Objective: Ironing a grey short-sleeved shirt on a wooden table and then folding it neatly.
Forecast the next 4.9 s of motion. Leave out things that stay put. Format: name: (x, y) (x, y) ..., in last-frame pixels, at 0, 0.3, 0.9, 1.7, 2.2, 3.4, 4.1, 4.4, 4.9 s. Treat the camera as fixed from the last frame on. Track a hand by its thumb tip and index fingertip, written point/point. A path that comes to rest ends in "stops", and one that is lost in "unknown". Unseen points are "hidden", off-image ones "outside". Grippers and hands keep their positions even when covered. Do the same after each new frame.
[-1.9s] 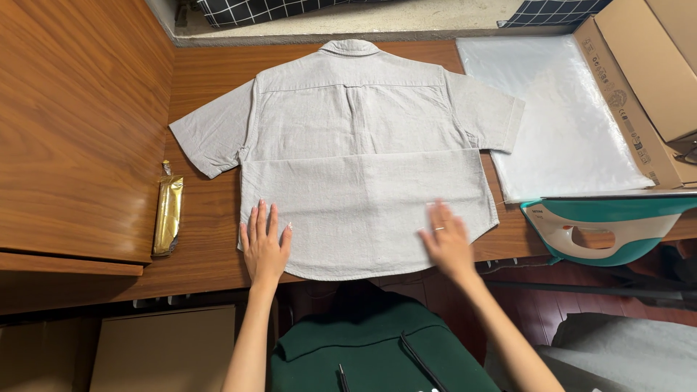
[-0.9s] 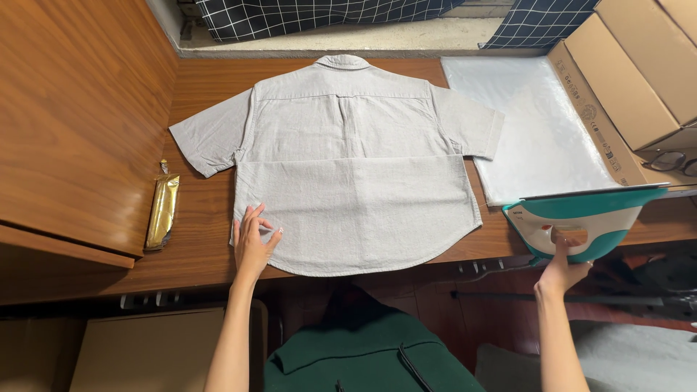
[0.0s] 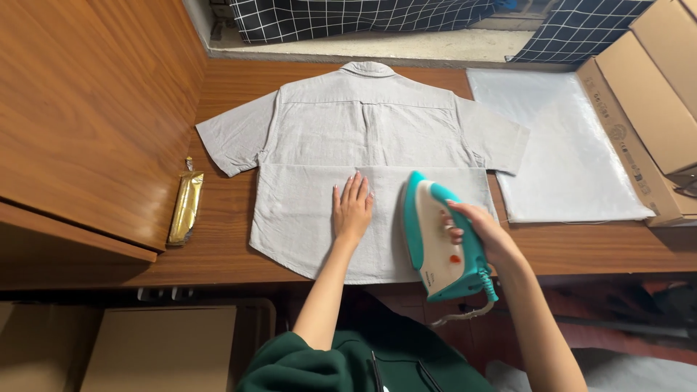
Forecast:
teal and white iron: (444, 240) (419, 225) (406, 191) (423, 205) (425, 214) (443, 204) (461, 213) (409, 212) (435, 206)
right hand: (448, 204)/(445, 210) (414, 186)/(411, 201) (409, 148)/(404, 166) (418, 163)/(415, 182) (420, 171)/(419, 190) (441, 161)/(438, 181) (448, 184)/(452, 192) (403, 185)/(406, 190) (438, 174)/(435, 176)

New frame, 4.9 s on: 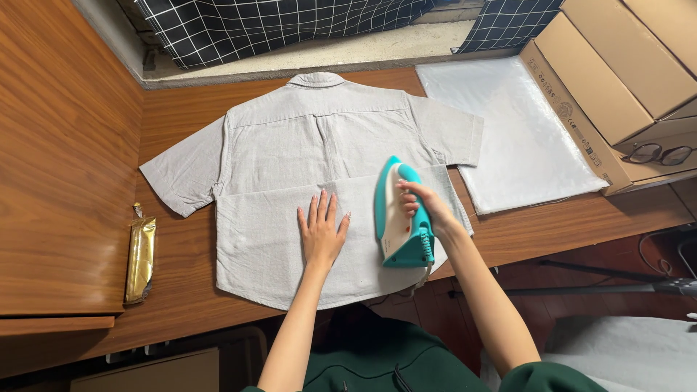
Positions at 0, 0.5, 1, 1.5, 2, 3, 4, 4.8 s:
teal and white iron: (403, 216) (413, 209) (373, 232) (395, 227) (437, 224) (428, 279) (419, 326) (482, 300)
left hand: (349, 215)/(335, 197) (348, 216)/(335, 197) (342, 211)/(335, 197) (347, 214)/(334, 197) (348, 216)/(333, 198) (359, 254)/(343, 235) (357, 254)/(348, 236) (358, 260)/(351, 241)
right hand: (401, 183)/(398, 184) (428, 167)/(423, 174) (367, 196)/(367, 203) (391, 195)/(387, 199) (441, 187)/(435, 191) (419, 249)/(420, 252) (403, 298)/(406, 304) (481, 265)/(473, 267)

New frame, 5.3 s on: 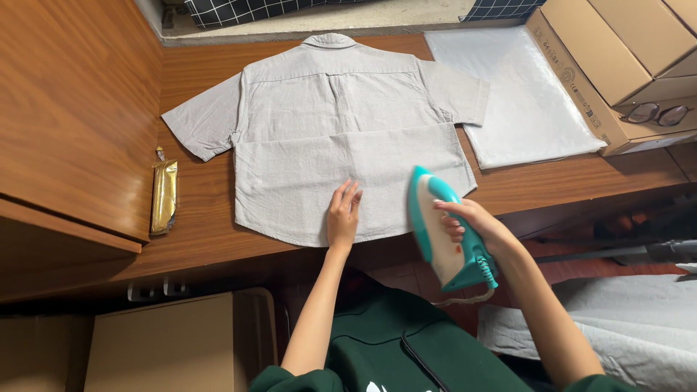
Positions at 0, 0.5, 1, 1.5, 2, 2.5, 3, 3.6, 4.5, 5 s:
teal and white iron: (449, 231) (430, 236) (468, 222) (436, 222) (416, 199) (462, 198) (422, 233) (479, 229) (413, 248) (467, 233)
left hand: (360, 194)/(359, 183) (352, 195)/(348, 205) (353, 199)/(352, 207) (363, 199)/(360, 198) (361, 198)/(356, 195) (361, 196)/(353, 188) stops
right hand: (436, 205)/(437, 211) (421, 211)/(417, 215) (470, 188)/(461, 193) (425, 195)/(425, 203) (406, 173)/(406, 178) (462, 164)/(458, 171) (413, 209)/(411, 220) (477, 196)/(471, 207) (404, 229)/(409, 237) (462, 204)/(458, 213)

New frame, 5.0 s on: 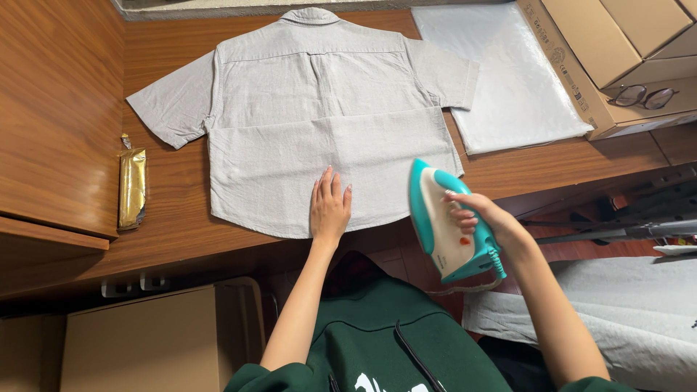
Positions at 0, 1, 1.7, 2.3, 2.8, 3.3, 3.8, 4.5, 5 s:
teal and white iron: (452, 223) (383, 172) (302, 177) (297, 136) (294, 172) (301, 131) (300, 152) (303, 170) (309, 198)
left hand: (351, 188)/(339, 176) (398, 146)/(390, 166) (321, 167)/(310, 172) (307, 118)/(300, 123) (303, 162)/(300, 162) (308, 106)/(304, 111) (314, 128)/(296, 132) (321, 144)/(308, 155) (329, 179)/(316, 188)
right hand: (448, 193)/(443, 202) (401, 131)/(371, 144) (358, 158)/(362, 158) (339, 168)/(337, 148) (345, 165)/(339, 146) stops

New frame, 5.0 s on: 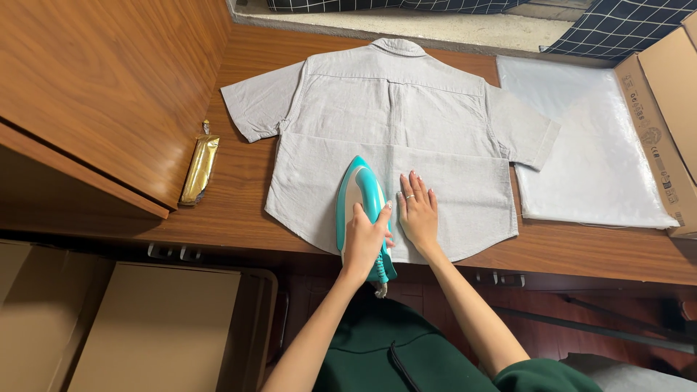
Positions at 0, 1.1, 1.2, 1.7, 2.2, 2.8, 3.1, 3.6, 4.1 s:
teal and white iron: (363, 220) (298, 210) (308, 209) (347, 197) (276, 185) (349, 200) (291, 194) (265, 194) (317, 197)
left hand: (388, 208)/(370, 212) (322, 196)/(304, 195) (337, 194)/(321, 195) (364, 178)/(350, 180) (301, 157)/(285, 161) (371, 181)/(355, 184) (303, 170)/(287, 172) (305, 172)/(286, 177) (331, 172)/(314, 179)

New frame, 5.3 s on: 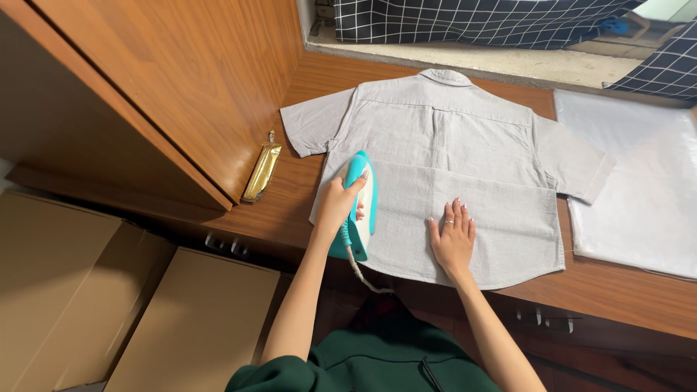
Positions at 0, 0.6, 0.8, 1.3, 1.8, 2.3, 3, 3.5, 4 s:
teal and white iron: (354, 207) (316, 216) (309, 225) (336, 240) (368, 254) (292, 247) (377, 280) (311, 264) (299, 266)
left hand: (366, 179)/(356, 192) (325, 195)/(315, 205) (316, 207)/(310, 219) (363, 226)/(349, 229) (384, 238)/(374, 244) (306, 224)/(296, 232) (397, 270)/(386, 272) (318, 249)/(313, 258) (322, 245)/(313, 257)

